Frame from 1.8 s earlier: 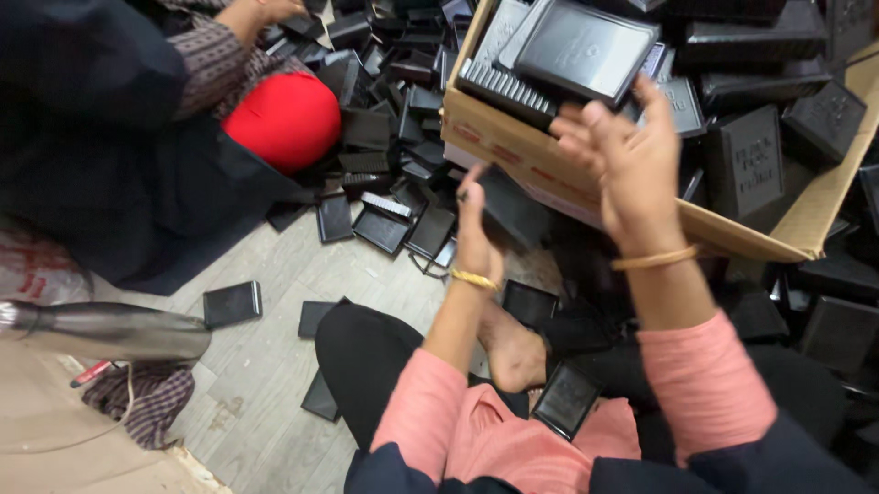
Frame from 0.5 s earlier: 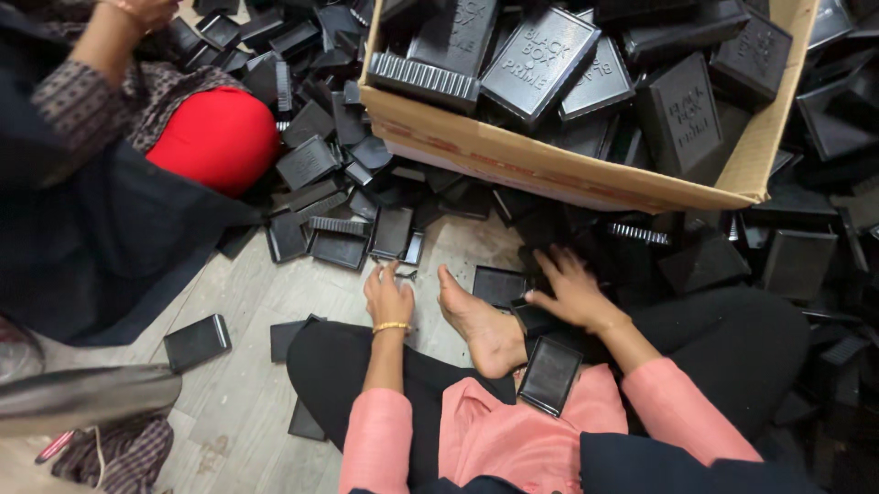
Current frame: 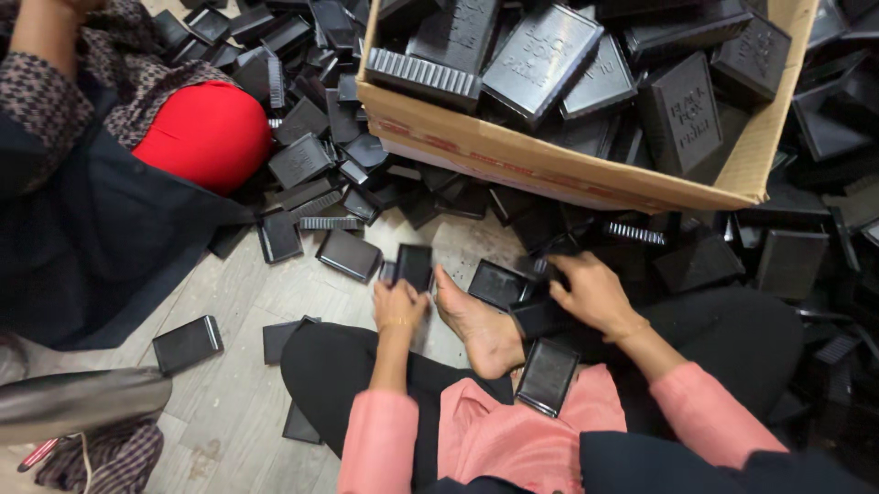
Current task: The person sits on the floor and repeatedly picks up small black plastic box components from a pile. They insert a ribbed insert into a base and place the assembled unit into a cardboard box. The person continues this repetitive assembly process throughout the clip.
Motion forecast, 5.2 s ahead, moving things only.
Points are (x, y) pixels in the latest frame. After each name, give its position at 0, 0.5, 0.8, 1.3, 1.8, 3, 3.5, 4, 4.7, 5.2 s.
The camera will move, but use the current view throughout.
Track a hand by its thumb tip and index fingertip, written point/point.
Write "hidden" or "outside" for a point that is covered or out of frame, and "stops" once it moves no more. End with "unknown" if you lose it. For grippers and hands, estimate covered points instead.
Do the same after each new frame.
printed cardboard box of black cases: (584, 96) (584, 96) (584, 96) (551, 59) (424, 26) (417, 113) stops
closed glossy black case: (543, 62) (543, 62) (543, 62) (486, 19) hidden hidden hidden hidden hidden hidden
shallow black plastic tray: (413, 268) (421, 267) (415, 254) (421, 243) (421, 243) hidden hidden hidden hidden hidden
black plastic case lid: hidden hidden hidden hidden hidden hidden (711, 340) (594, 308) (577, 333) hidden
ribbed black case base: hidden hidden hidden hidden hidden hidden (465, 223) (544, 325) (570, 338) hidden
left hand: (427, 297)/(411, 292) (434, 284)/(409, 272) (399, 271)/(385, 265) (218, 376)/(201, 379) (222, 430)/(206, 452) (484, 241)/(480, 216) (503, 256)/(500, 204) (510, 287)/(537, 277) (570, 300)/(538, 306) unknown

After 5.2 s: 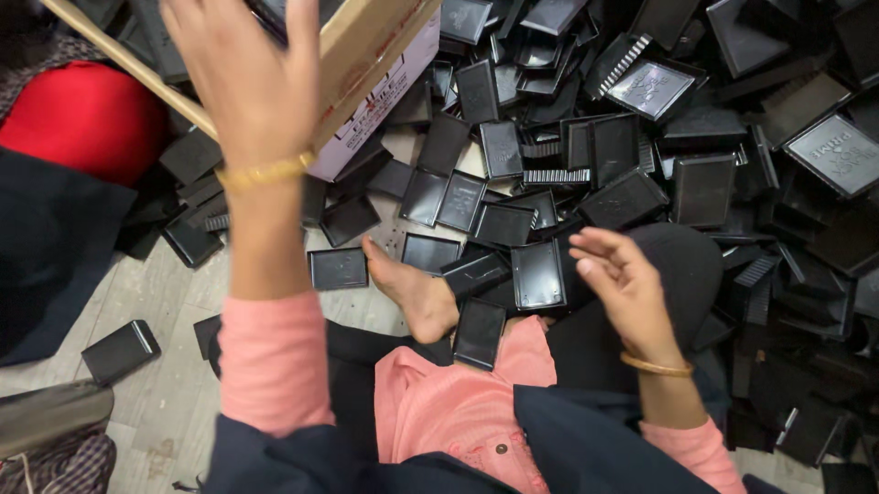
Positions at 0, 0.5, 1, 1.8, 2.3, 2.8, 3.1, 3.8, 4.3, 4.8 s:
black plastic case lid: (537, 274) (542, 265) (640, 279) (488, 286) (496, 294) hidden hidden hidden hidden hidden
ribbed black case base: (475, 273) (464, 282) (457, 265) (476, 290) (489, 302) hidden hidden hidden hidden hidden
black plastic case lid: hidden hidden hidden hidden hidden hidden hidden (426, 264) (418, 291) (411, 307)
ribbed black case base: hidden hidden hidden hidden hidden hidden hidden (419, 295) (405, 304) (409, 315)
right hand: (580, 262)/(586, 225) (553, 289)/(564, 252) (666, 300)/(657, 270) (489, 328)/(497, 275) (514, 324)/(515, 289) (457, 232)/(450, 215) (407, 205)/(389, 181) (424, 257)/(413, 228) (415, 324)/(419, 262) (423, 330)/(425, 310)

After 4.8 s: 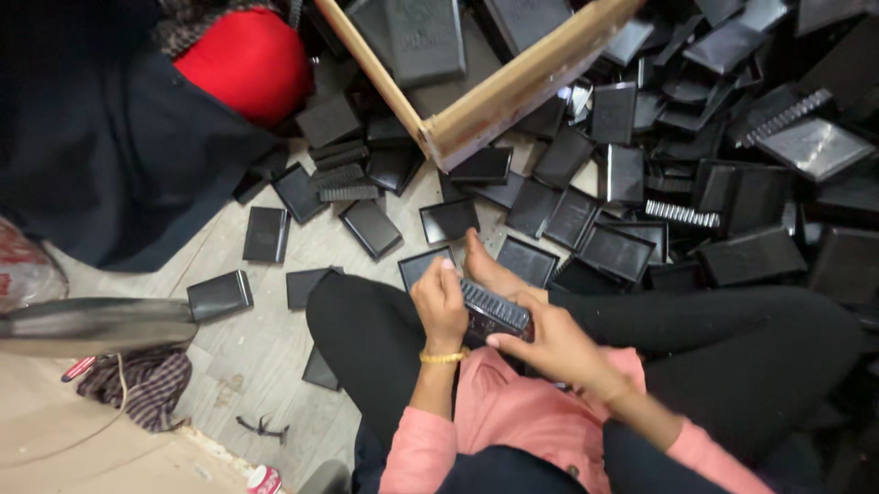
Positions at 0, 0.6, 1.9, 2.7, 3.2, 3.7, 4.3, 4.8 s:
black plastic case lid: (493, 307) (543, 304) hidden hidden hidden hidden hidden hidden
ribbed black case base: (489, 314) (541, 311) hidden hidden hidden hidden hidden hidden
black plastic case half: (266, 235) (285, 242) (297, 343) hidden hidden hidden hidden hidden
ribbed black case base: (349, 193) (349, 193) (349, 193) (381, 215) (453, 281) (486, 289) (524, 311) (592, 182)
black plastic case lid: hidden hidden hidden hidden (490, 269) (519, 277) (527, 305) (597, 177)
left hand: (446, 261)/(453, 277) (305, 261)/(276, 241) (292, 339)/(272, 341) (426, 221)/(413, 218) (434, 294)/(410, 254) (475, 253)/(473, 240) (502, 262)/(506, 255) (453, 240)/(451, 233)
right hand: (501, 333)/(502, 314) (549, 328)/(548, 302) unknown

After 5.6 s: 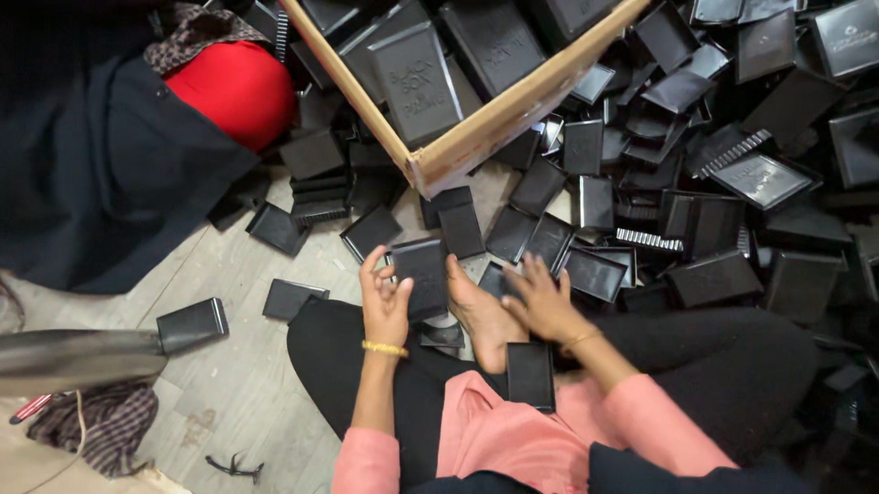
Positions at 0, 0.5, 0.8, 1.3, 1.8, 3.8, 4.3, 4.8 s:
ribbed black case base: (419, 279) (431, 319) (487, 328) (495, 334) (516, 326) hidden hidden hidden
black plastic case lid: (511, 233) (507, 235) (528, 314) (517, 330) (523, 323) hidden hidden hidden
black plastic case half: hidden hidden hidden hidden hidden (443, 304) (471, 297) (461, 290)
large black plastic case half: hidden hidden hidden hidden hidden hidden (684, 221) (790, 256)
left hand: (409, 283)/(383, 254) (389, 297)/(419, 276) (461, 290)/(479, 278) (487, 295)/(509, 285) (493, 294)/(516, 280) (419, 294)/(422, 275) (441, 259)/(470, 250) (482, 321)/(448, 275)
right hand: (508, 290)/(516, 253) (517, 260)/(516, 248) (528, 299)/(535, 269) (517, 332)/(533, 286) (512, 322)/(539, 277) unknown

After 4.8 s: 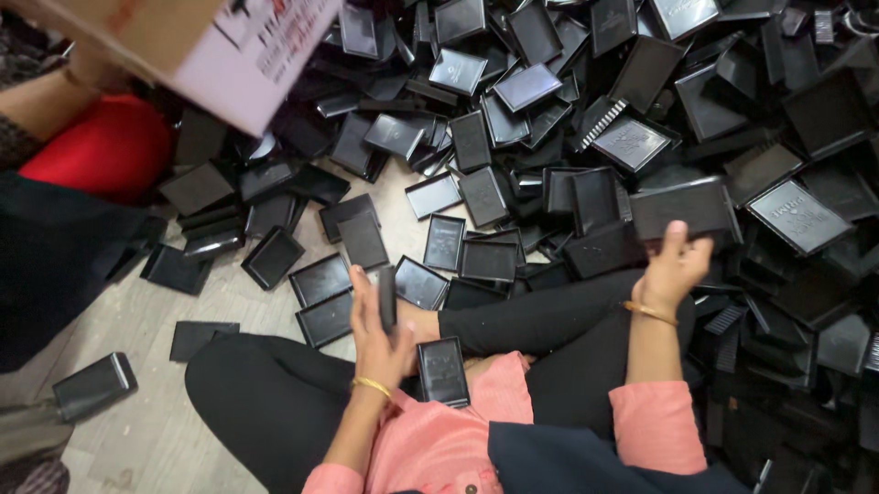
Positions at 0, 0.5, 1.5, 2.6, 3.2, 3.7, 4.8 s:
black plastic case half: (387, 298) (378, 241) hidden hidden hidden hidden hidden
large black plastic case half: (683, 213) (632, 189) (645, 195) hidden hidden hidden hidden
black plastic case half: hidden hidden hidden hidden (209, 377) (216, 275) (216, 275)
left hand: (413, 325)/(372, 285) (397, 242)/(382, 217) (348, 452)/(342, 445) outside/(323, 480) (220, 354)/(210, 359) (266, 288)/(258, 274) (408, 254)/(402, 236)
right hand: (668, 220)/(677, 211) (630, 202)/(642, 187) (623, 210)/(677, 190) (506, 250)/(507, 241) (512, 237)/(512, 229) (501, 259)/(509, 241) (465, 290)/(479, 255)

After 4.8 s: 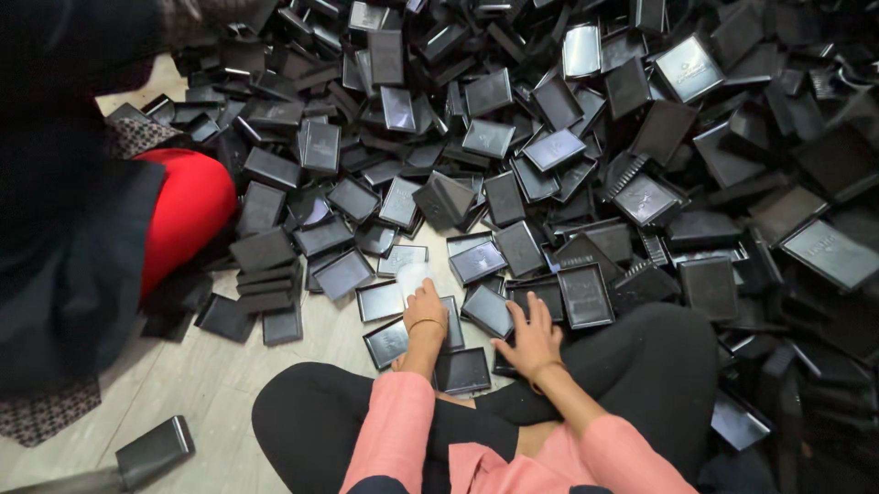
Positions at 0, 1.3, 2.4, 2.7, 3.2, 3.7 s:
black plastic case lid: (536, 299) (632, 301) (681, 351) (683, 348) (636, 346) (592, 362)
black plastic case base: hidden hidden hidden (554, 249) (538, 337) (577, 357)
left hand: (440, 305)/(433, 287) (475, 328)/(467, 287) (602, 260)/(605, 238) (569, 267)/(570, 254) (504, 289)/(541, 276) (552, 316)/(581, 307)
right hand: (500, 338)/(512, 303) (610, 349)/(607, 345) (691, 383)/(689, 344) (678, 380)/(701, 341) (631, 392)/(652, 343) (580, 406)/(599, 361)

